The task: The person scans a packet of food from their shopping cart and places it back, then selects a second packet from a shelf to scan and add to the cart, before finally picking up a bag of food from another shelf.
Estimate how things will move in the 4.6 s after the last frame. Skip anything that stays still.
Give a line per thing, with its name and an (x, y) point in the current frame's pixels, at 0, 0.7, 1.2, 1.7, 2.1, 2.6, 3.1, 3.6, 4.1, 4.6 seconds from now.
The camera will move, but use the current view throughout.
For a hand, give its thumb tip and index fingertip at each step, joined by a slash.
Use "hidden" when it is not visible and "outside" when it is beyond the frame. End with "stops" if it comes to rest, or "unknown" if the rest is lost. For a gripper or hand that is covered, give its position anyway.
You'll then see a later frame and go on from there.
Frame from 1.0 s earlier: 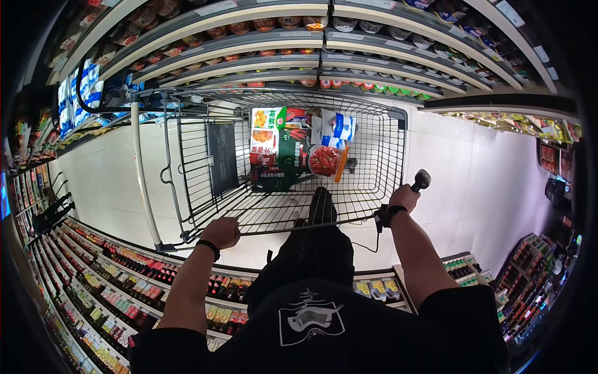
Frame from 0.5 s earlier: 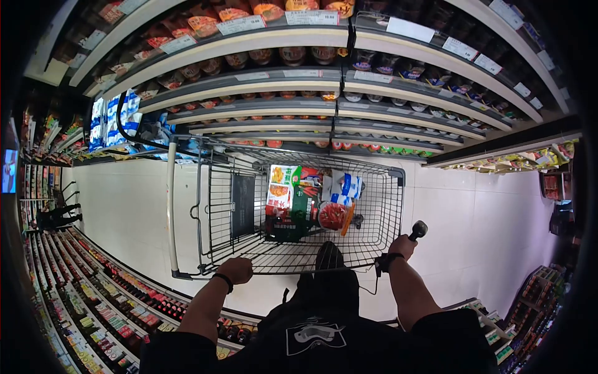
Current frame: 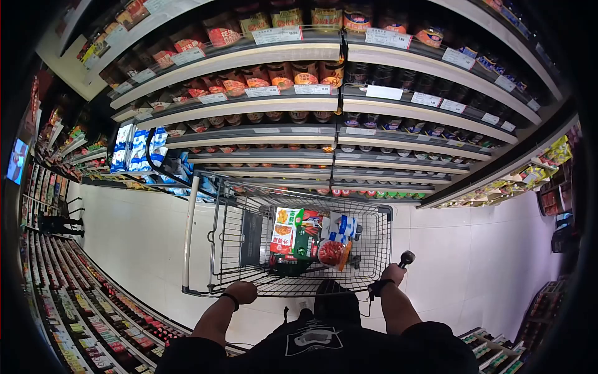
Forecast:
metal wire shopping cart: (293, 238) (290, 238) (292, 243) (295, 248) (293, 253) (292, 258) (286, 256) (280, 249) (271, 248) (255, 261)
black handheld barcode scanner: (406, 259) (400, 256) (398, 265) (397, 273) (398, 280) (397, 279) (391, 266) (383, 254) (383, 255) (370, 272)
left hand: (254, 294)/(251, 294) (252, 291)/(250, 290) (253, 296)/(253, 294) (261, 305)/(255, 298) (255, 306)/(255, 303) (255, 312)/(255, 309) (253, 311)/(256, 306) (248, 305)/(250, 302) (246, 304)/(247, 301) (238, 308)/(239, 306)
right hand: (398, 267)/(400, 269) (392, 263)/(393, 265) (390, 275)/(393, 275) (389, 282)/(390, 283) (390, 288)/(391, 289) (390, 288)/(390, 288) (387, 275)/(385, 276) (379, 264)/(378, 266) (378, 265)/(380, 266) (363, 284)/(370, 283)

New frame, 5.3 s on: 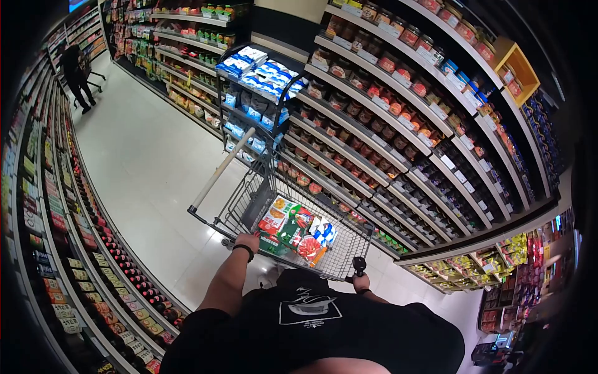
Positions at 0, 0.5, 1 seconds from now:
metal wire shopping cart: (285, 222) (266, 209) (251, 188)
black handheld barcode scanner: (359, 265) (351, 255) (330, 244)
left hand: (254, 244)/(252, 244) (227, 232)/(225, 234) (205, 213)/(205, 213)
right hand: (354, 275)/(357, 275) (345, 263)/(343, 265) (321, 247)/(319, 250)

